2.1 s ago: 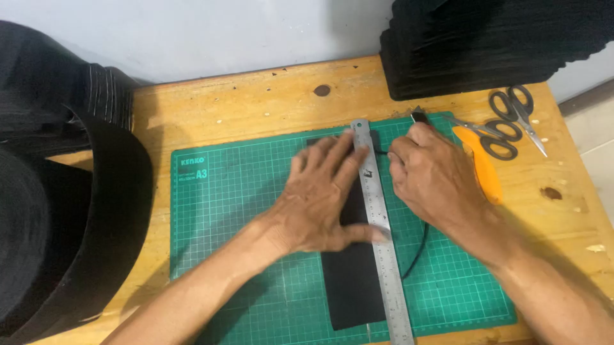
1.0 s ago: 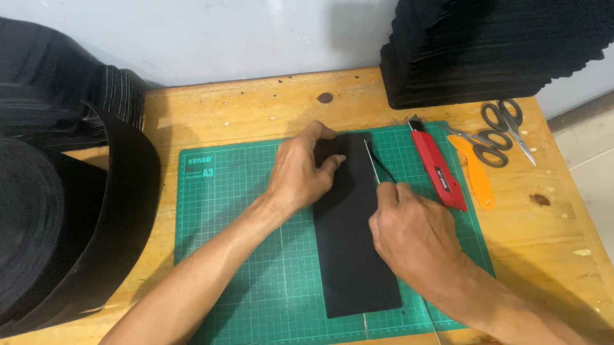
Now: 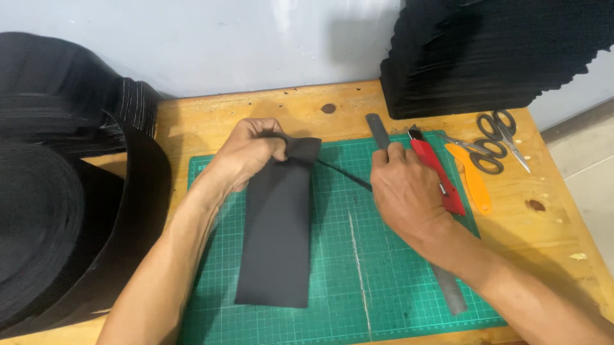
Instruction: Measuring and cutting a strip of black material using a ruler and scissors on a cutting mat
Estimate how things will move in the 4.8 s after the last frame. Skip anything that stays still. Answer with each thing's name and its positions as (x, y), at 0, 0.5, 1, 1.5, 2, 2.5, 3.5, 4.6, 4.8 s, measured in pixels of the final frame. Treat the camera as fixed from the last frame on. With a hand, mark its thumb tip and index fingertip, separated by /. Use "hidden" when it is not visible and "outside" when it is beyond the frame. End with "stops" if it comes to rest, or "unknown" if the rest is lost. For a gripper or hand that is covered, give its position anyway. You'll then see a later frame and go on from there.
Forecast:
black rectangular fabric piece: (278, 220) (293, 208) (286, 210) (291, 203) (313, 209) (326, 217) (338, 232) (362, 257) (357, 244)
steel ruler: (414, 211) (420, 184) stops
black-handled scissors: (475, 150) (472, 147) (484, 144) (350, 222) (391, 198) (372, 204) (411, 194) (405, 153) (429, 156)
thin black fabric strip: (353, 178) (367, 180) (339, 179) (337, 181) (351, 180) (351, 183) (374, 151) (388, 193) (402, 241)
left hand: (283, 156)/(286, 148) (295, 130)/(275, 124) (291, 125)/(286, 112) (289, 131)/(283, 121) (308, 133)/(308, 109) (317, 127)/(316, 109) (325, 137)/(318, 133) (358, 173)/(353, 155) (344, 158)/(336, 143)
right hand: (387, 169)/(387, 161) (485, 144)/(485, 133) (480, 154)/(497, 171) (364, 237)/(353, 219) (390, 220)/(382, 220) (376, 220)/(381, 227) (448, 231)/(391, 227) (383, 171)/(394, 150) (394, 177)/(402, 155)

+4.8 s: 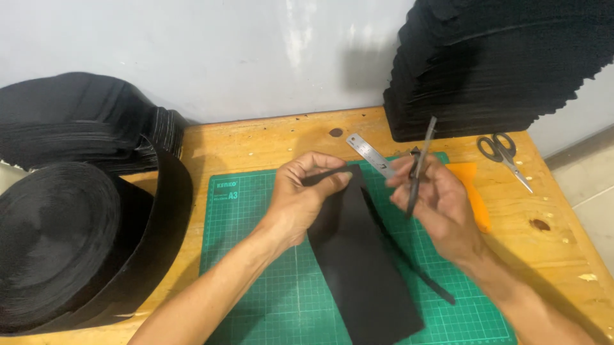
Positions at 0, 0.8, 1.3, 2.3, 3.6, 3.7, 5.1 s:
black rectangular fabric piece: (360, 257) (346, 240) (354, 247) (351, 246) (356, 257) (352, 256) (361, 256)
black-handled scissors: (418, 172) (369, 212) (371, 210) (367, 208) (375, 207) (376, 207) (370, 205)
thin black fabric strip: (400, 253) hidden hidden (398, 265) hidden hidden hidden
left hand: (347, 177)/(340, 164) (327, 158)/(319, 151) (333, 164)/(325, 156) (335, 164)/(328, 159) (338, 174)/(329, 164) (338, 174)/(330, 163) (339, 170)/(336, 155)
right hand: (392, 193)/(400, 174) (364, 222)/(390, 236) (366, 221)/(385, 235) (364, 221)/(375, 238) (379, 215)/(387, 227) (380, 212)/(346, 215) (368, 217)/(360, 236)

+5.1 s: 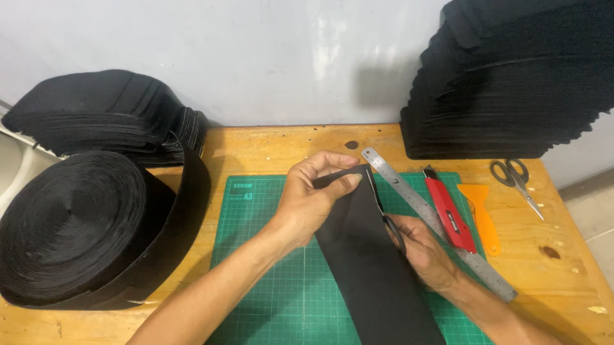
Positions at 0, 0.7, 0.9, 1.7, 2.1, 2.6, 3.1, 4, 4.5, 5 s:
black rectangular fabric piece: (372, 264) (368, 265) (367, 263) (366, 262) (368, 264) (372, 264) (374, 263) (369, 263) (366, 256) (359, 255)
black-handled scissors: (384, 216) (384, 217) (384, 218) (380, 217) (381, 218) (382, 217) (382, 216) (381, 215) (398, 199) (387, 222)
thin black fabric strip: hidden (407, 270) (406, 270) (380, 205) (382, 206) (382, 205) (382, 203) (385, 201) (392, 199) (392, 229)
left hand: (357, 179)/(356, 165) (356, 182)/(366, 163) (357, 182)/(365, 162) (357, 182)/(355, 164) (359, 185)/(356, 167) (361, 186)/(358, 171) (360, 185)/(356, 172) (360, 182)/(354, 173) (360, 181)/(354, 168) (338, 184)/(334, 162)
right hand: (382, 227)/(372, 245) (384, 225)/(400, 247) (381, 226)/(365, 242) (381, 229)/(357, 234) (381, 232)/(362, 244) (382, 231)/(358, 230) (381, 227)/(360, 235) (379, 230)/(360, 236) (400, 212)/(369, 204) (401, 238)/(392, 218)

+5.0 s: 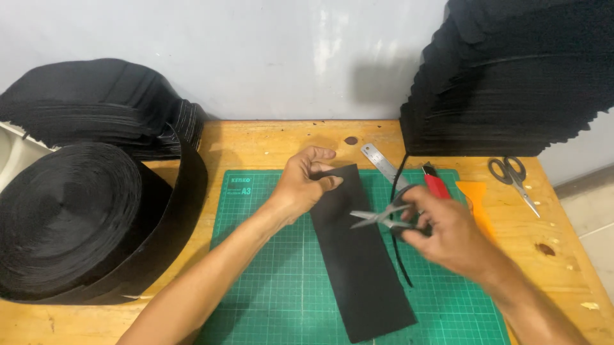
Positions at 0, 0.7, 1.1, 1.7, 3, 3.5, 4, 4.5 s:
black rectangular fabric piece: (359, 251) (356, 244) (357, 244) (355, 230) (330, 163) (333, 180) (342, 184) (352, 181)
black-handled scissors: (389, 218) (475, 316) outside (386, 184) (392, 190) (395, 191) (405, 185) (430, 177)
thin black fabric strip: (393, 225) (447, 266) hidden hidden hidden hidden hidden hidden
left hand: (340, 180)/(336, 158) (337, 174)/(327, 154) (340, 169)/(329, 153) (345, 166)/(330, 150) (341, 159)/(330, 152) (309, 133)/(302, 128) (289, 137)/(288, 122) (285, 154)/(300, 120)
right hand: (402, 235)/(394, 214) outside/(480, 301) (490, 325)/(505, 277) (374, 208)/(395, 185) (380, 215)/(397, 195) (388, 220)/(402, 198) (404, 207)/(426, 187) (431, 198)/(457, 179)

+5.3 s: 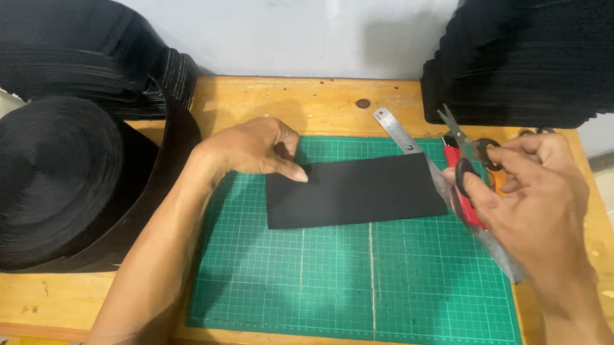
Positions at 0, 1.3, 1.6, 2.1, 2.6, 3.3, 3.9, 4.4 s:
black rectangular fabric piece: (357, 192) (362, 208) (373, 176) (382, 166) (341, 118) (334, 106) (340, 111) (354, 133)
black-handled scissors: (467, 149) (409, 185) (425, 170) (433, 167) (468, 165) (404, 193) (403, 193) (420, 184)
left hand: (304, 181)/(278, 167) (335, 168)/(338, 153) (326, 133)/(293, 88) (388, 169)/(377, 143) (355, 135)/(349, 93) (346, 130)/(337, 77) (352, 134)/(344, 85) (362, 146)/(356, 124)
right hand: (456, 171)/(487, 147) (420, 204)/(426, 189) (412, 183)/(422, 175) (413, 184)/(427, 176) (459, 192)/(442, 190) (401, 218)/(399, 226) (395, 211)/(396, 227) (410, 211)/(398, 204)

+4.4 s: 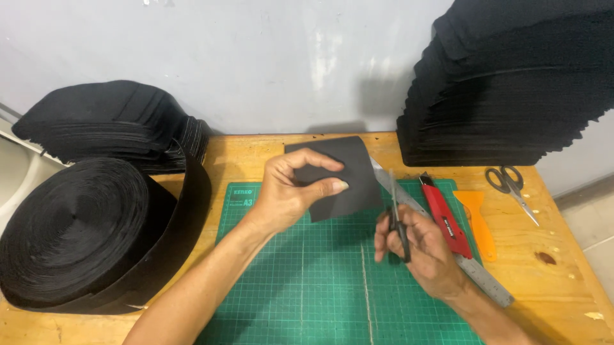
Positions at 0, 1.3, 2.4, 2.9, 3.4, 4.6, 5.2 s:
black rectangular fabric piece: (338, 176) (319, 168) (327, 170) (329, 172) (329, 172) (331, 174) (337, 178)
black-handled scissors: (396, 216) (392, 220) (391, 222) (386, 224) (392, 223) (386, 224) (386, 222)
left hand: (345, 186)/(338, 169) (348, 183)/(342, 160) (350, 188)/(345, 163) (353, 189)/(346, 167) (353, 191)/(346, 166) (355, 195)/(349, 172) (359, 200)/(354, 178)
right hand: (390, 238)/(381, 234) (386, 242)/(385, 248) (389, 239)/(384, 251) (383, 243)/(385, 255) stops

